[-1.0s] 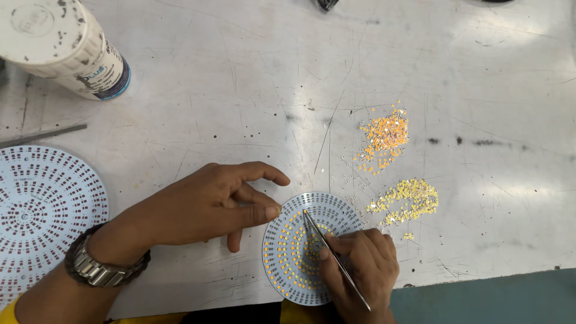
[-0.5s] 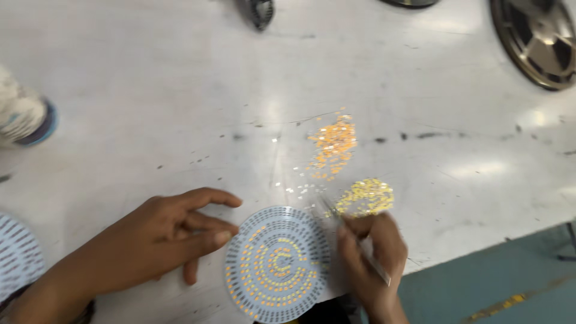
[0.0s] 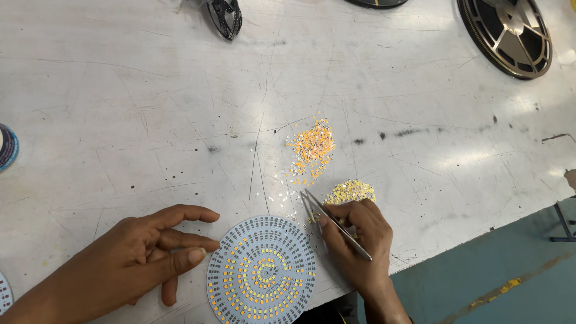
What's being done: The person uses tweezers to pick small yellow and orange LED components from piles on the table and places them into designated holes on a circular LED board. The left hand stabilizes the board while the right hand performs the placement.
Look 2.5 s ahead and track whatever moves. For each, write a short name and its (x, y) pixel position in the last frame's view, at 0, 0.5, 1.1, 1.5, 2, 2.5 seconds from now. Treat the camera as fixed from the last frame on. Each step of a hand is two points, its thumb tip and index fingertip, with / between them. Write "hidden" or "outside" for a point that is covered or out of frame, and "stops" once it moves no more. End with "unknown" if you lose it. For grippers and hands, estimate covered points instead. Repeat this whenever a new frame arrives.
metal tweezers: (337, 225) (340, 221) (302, 279) (295, 277) (293, 279) (342, 219)
left hand: (206, 248)/(210, 223) (205, 247)/(212, 222) (211, 246)/(229, 213) (212, 246)/(229, 213) (211, 247)/(224, 219) (197, 249)/(199, 226)
right hand: (326, 216)/(333, 210) (326, 213)/(334, 208) (287, 269)/(295, 263) (281, 266)/(287, 260) (279, 268)/(287, 263) (330, 211)/(336, 208)

